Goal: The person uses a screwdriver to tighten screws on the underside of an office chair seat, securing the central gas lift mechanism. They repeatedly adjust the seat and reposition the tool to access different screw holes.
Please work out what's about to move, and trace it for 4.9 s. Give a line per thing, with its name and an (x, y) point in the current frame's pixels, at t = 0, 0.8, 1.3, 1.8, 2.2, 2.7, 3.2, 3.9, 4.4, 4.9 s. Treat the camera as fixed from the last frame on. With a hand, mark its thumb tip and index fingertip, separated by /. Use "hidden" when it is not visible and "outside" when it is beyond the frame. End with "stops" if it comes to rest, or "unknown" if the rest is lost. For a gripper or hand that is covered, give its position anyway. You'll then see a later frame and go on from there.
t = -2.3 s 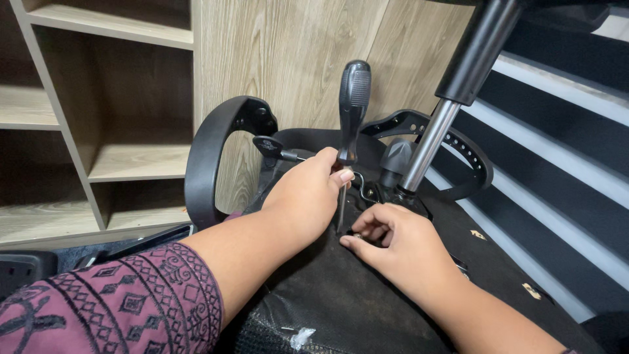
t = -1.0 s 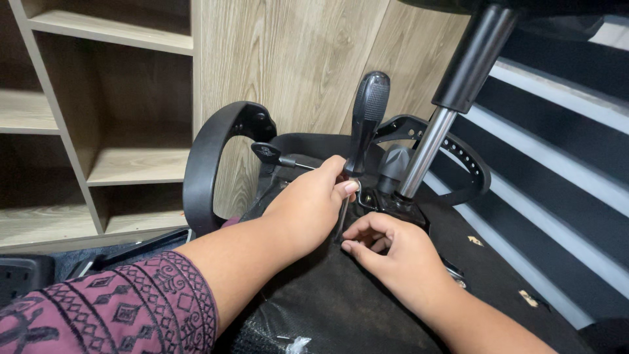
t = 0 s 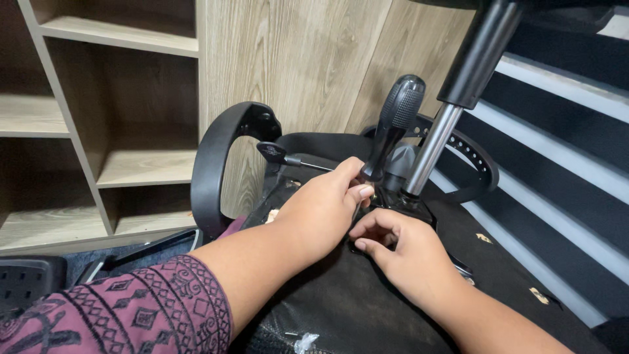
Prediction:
black-handled screwdriver: (376, 162) (421, 174) (416, 168) (429, 165) (442, 167) (466, 184) (455, 184) (460, 187) (398, 151) (391, 155)
left hand: (365, 189)/(358, 183) (392, 196)/(395, 200) (392, 190)/(400, 190) (352, 168)/(362, 178) (346, 184)/(343, 197) (363, 252)/(361, 239) (367, 245)/(344, 236) (364, 248)/(357, 240) (364, 243)/(352, 237) (364, 245)/(350, 239)
right hand: (357, 245)/(355, 239) (359, 240)/(358, 217) (369, 225)/(366, 212) (378, 213)/(387, 186) (406, 193)/(411, 173) (440, 183)/(442, 179) (451, 186)/(429, 183) (452, 188)/(428, 189) (384, 157)/(387, 137) (375, 176)/(381, 166)

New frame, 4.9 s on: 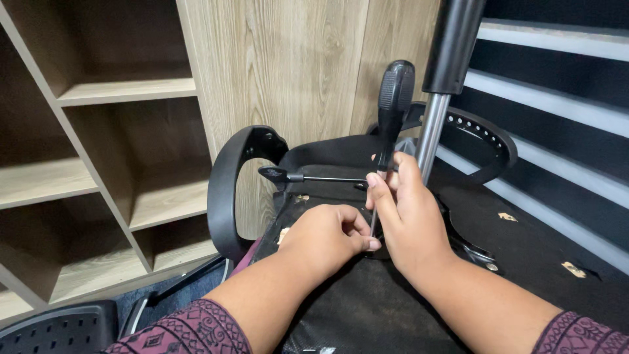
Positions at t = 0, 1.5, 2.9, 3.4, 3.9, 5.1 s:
black-handled screwdriver: (385, 154) (430, 151) (409, 159) (419, 153) (416, 154) (383, 155)
left hand: (376, 248)/(362, 244) (376, 253)/(379, 247) (373, 244)/(365, 241) (378, 253)/(370, 247) (373, 251)/(363, 249) (377, 245)/(364, 242)
right hand: (372, 179)/(377, 167) (406, 178)/(431, 147) (391, 186)/(409, 155) (399, 182)/(418, 151) (393, 184)/(419, 156) (376, 196)/(391, 155)

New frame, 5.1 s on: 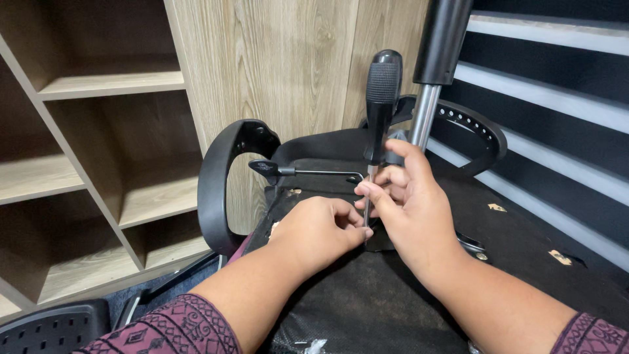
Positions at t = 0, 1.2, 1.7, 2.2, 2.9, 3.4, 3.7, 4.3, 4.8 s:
black-handled screwdriver: (374, 148) (378, 132) (360, 136) (360, 137) (356, 151) (352, 157) (353, 153) (346, 156) (341, 164)
right hand: (367, 189)/(383, 148) (378, 77)/(414, 63) (368, 75)/(397, 49) (400, 72)/(414, 37) (398, 71)/(419, 38) (412, 78)/(433, 38) (402, 88)/(424, 42) (394, 92)/(411, 45) (390, 95)/(425, 50)

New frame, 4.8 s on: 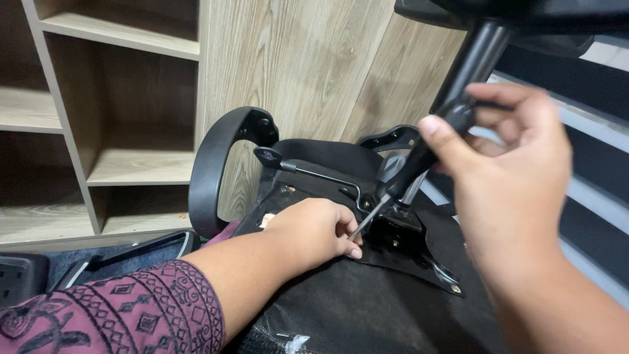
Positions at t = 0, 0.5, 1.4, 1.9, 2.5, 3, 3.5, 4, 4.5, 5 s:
black-handled screwdriver: (407, 177) (448, 234) (377, 313) stops
left hand: (358, 255)/(353, 245) (352, 250)/(361, 245) (343, 249)/(349, 243) (333, 186)/(336, 199) (318, 192)/(329, 210) (304, 177)/(338, 214) stops
right hand: (433, 125)/(476, 93) (491, 184)/(485, 190) (373, 263)/(372, 262) (336, 261)/(360, 264) (347, 253)/(349, 252) (349, 253)/(360, 259) (341, 250)/(360, 254) (351, 254)/(356, 251) (347, 251)/(363, 256) (346, 256)/(353, 246)

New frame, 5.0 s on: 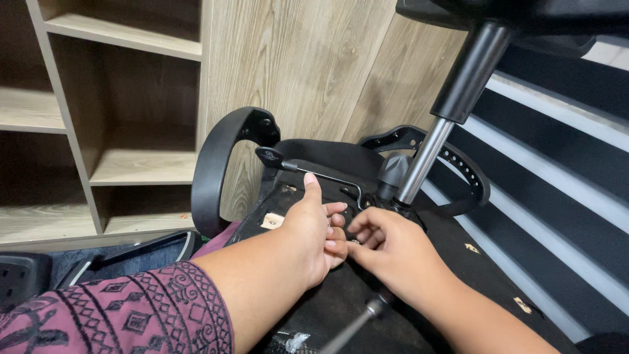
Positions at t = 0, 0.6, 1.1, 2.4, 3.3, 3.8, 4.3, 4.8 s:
right hand: (348, 250)/(355, 241) (356, 255)/(349, 244) (352, 246)/(346, 242) (352, 248)/(347, 243) (346, 247)/(341, 244) (347, 245)/(360, 243) (352, 250)/(354, 245) (340, 249)/(355, 246)

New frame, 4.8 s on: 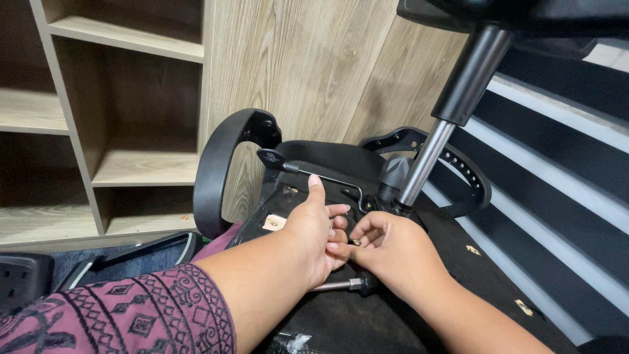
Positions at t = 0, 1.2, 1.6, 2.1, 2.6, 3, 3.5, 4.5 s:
left hand: (310, 177)/(346, 210) (311, 178)/(347, 210) (311, 179)/(346, 211) (313, 179)/(346, 211) (350, 213)/(333, 220) (345, 243)/(338, 236) (337, 243)/(335, 230) (368, 229)/(356, 253)
right hand: (341, 251)/(356, 248) (353, 246)/(350, 242) (350, 246)/(354, 245) (354, 242)/(359, 246) (342, 241)/(352, 238) (348, 244)/(353, 245) (358, 243)/(348, 241) (369, 239)/(372, 222)

